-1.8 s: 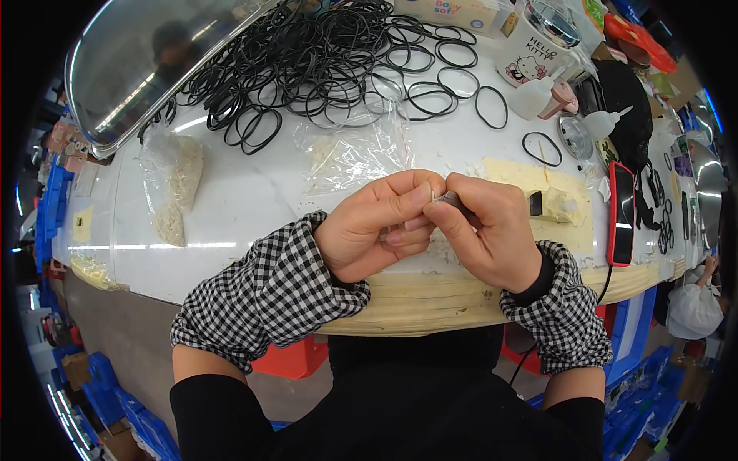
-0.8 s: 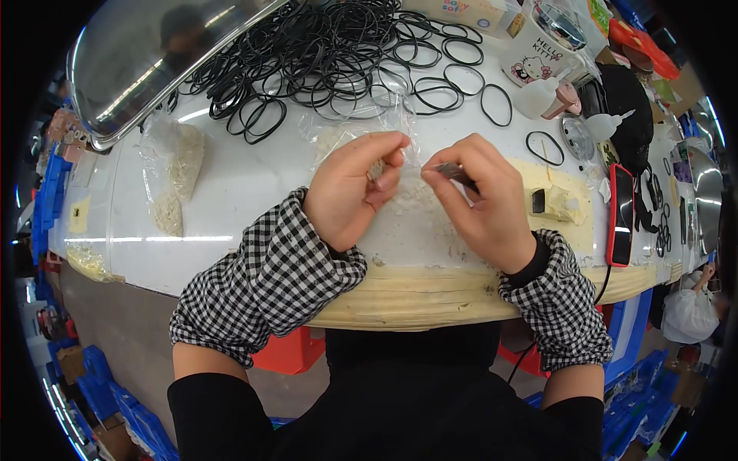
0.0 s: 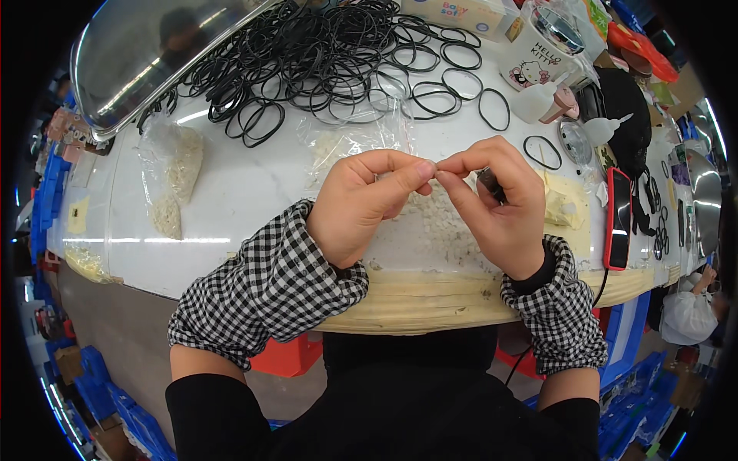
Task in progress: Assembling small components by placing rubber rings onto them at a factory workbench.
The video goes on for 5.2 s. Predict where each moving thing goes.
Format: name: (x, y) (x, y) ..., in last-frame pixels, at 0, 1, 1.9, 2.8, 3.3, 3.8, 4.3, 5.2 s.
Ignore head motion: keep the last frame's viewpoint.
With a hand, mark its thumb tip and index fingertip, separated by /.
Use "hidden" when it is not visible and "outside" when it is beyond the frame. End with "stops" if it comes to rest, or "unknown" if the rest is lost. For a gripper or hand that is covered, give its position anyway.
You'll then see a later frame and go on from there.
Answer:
metal tweezers: (490, 182) (478, 193) (477, 195) (454, 184) (452, 191) (475, 182) (479, 175) (456, 192)
small translucent rubber part: (436, 168) (434, 171) (428, 160) (437, 181) (438, 187) (433, 178) (429, 167) (438, 190)
left hand: (422, 166)/(432, 177) (424, 173)/(438, 183) (418, 158)/(429, 176) (417, 168)/(439, 178) (420, 173)/(442, 184) (421, 169)/(421, 185) (420, 162)/(422, 177) (423, 173)/(438, 193)
right hand: (452, 177)/(449, 161) (459, 188)/(442, 162) (446, 186)/(445, 160) (428, 194)/(458, 204) (430, 201)/(454, 213) (446, 195)/(476, 203) (448, 186)/(477, 195) (431, 205)/(460, 209)

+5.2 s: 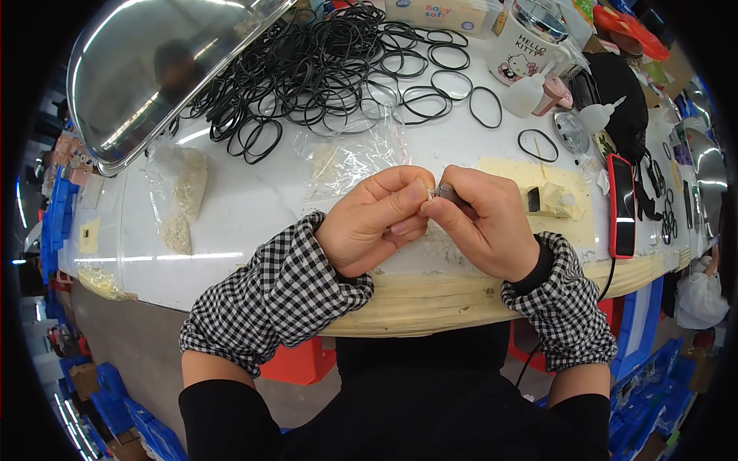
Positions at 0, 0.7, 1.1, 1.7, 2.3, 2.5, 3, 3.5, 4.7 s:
metal tweezers: (449, 194) (471, 183) (493, 194) (504, 196) (504, 194) (488, 195) (418, 210) (448, 174) (456, 175)
small translucent rubber part: (429, 192) (422, 175) (433, 182) (435, 186) (435, 184) (431, 177) hidden hidden hidden
left hand: (413, 178)/(430, 196) (410, 169)/(421, 180) (414, 177)/(429, 184) (413, 181)/(430, 183) (411, 180)/(432, 182) (409, 175)/(420, 185) (351, 137)/(367, 140) (414, 174)/(432, 179) (409, 164)/(424, 186)
right hand: (424, 208)/(454, 209) (439, 208)/(451, 203) (446, 193)/(444, 179) (451, 192)/(446, 178) (452, 189)/(447, 181) (448, 191)/(446, 180) (421, 217)/(424, 206) (442, 178)/(443, 163) (426, 199)/(447, 190)

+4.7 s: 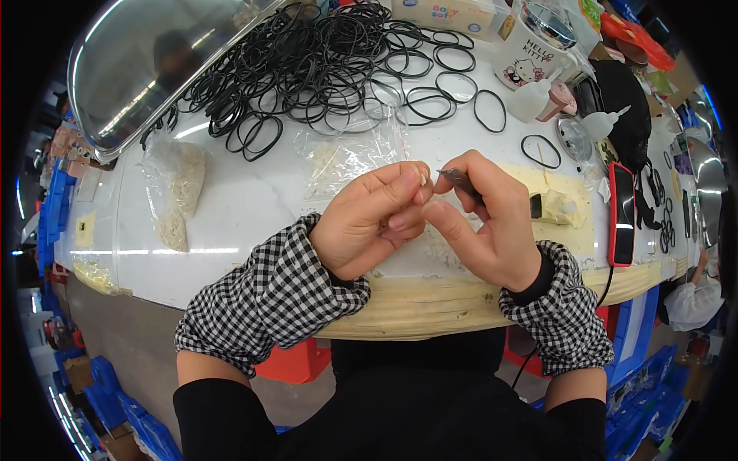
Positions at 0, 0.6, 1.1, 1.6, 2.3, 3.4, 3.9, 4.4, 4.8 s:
metal tweezers: (459, 180) (446, 197) (445, 204) (445, 200) (480, 177) (491, 200) (488, 211) (497, 196) (472, 180)
small translucent rubber part: (423, 179) (427, 196) (428, 198) hidden hidden hidden hidden hidden hidden
left hand: (411, 167)/(426, 190) (412, 180)/(430, 194) (412, 185)/(431, 196) unknown
right hand: (428, 203)/(449, 195) (418, 211)/(453, 214) (419, 216)/(444, 218) (419, 214)/(448, 216) (447, 191)/(479, 203) (449, 195)/(458, 182) (447, 195)/(448, 181) (452, 190)/(450, 179) (441, 207)/(461, 199)

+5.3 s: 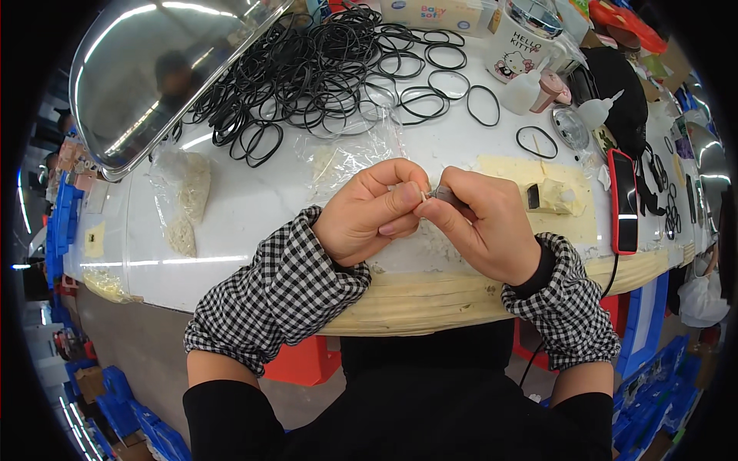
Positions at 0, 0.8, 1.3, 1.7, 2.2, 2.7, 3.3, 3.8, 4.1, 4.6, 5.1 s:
metal tweezers: (445, 196) (443, 201) (461, 200) (474, 169) (453, 187) (469, 179) (485, 186) (490, 188) (491, 188) (488, 187) (480, 194)
left hand: (409, 184)/(420, 194) (412, 190)/(421, 197) (412, 187)/(423, 198) (371, 158)/(388, 168) (387, 155)/(401, 167) (414, 175)/(429, 185) (412, 174)/(426, 186) (415, 180)/(433, 185) (414, 179)/(429, 181) (414, 180)/(425, 183) (407, 170)/(426, 192)
right hand: (420, 210)/(455, 212) (420, 217)/(449, 220) (433, 214)/(467, 217) (455, 177)/(472, 177) (455, 193)/(462, 184) (437, 182)/(447, 176) (440, 185)/(442, 172) (443, 185)/(444, 174) (446, 182)/(442, 170) (444, 187)/(445, 175) (433, 193)/(438, 178)

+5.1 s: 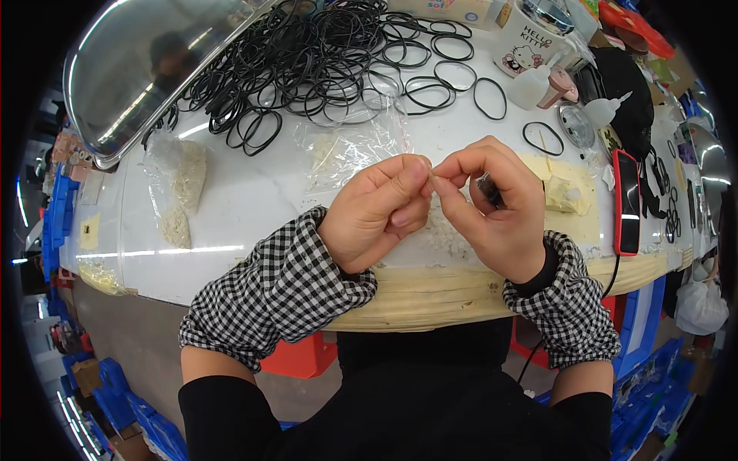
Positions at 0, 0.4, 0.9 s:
metal tweezers: (488, 189) (455, 180) (446, 186)
right hand: (439, 186)/(445, 170) (424, 199)/(457, 193) (418, 200)/(455, 201)

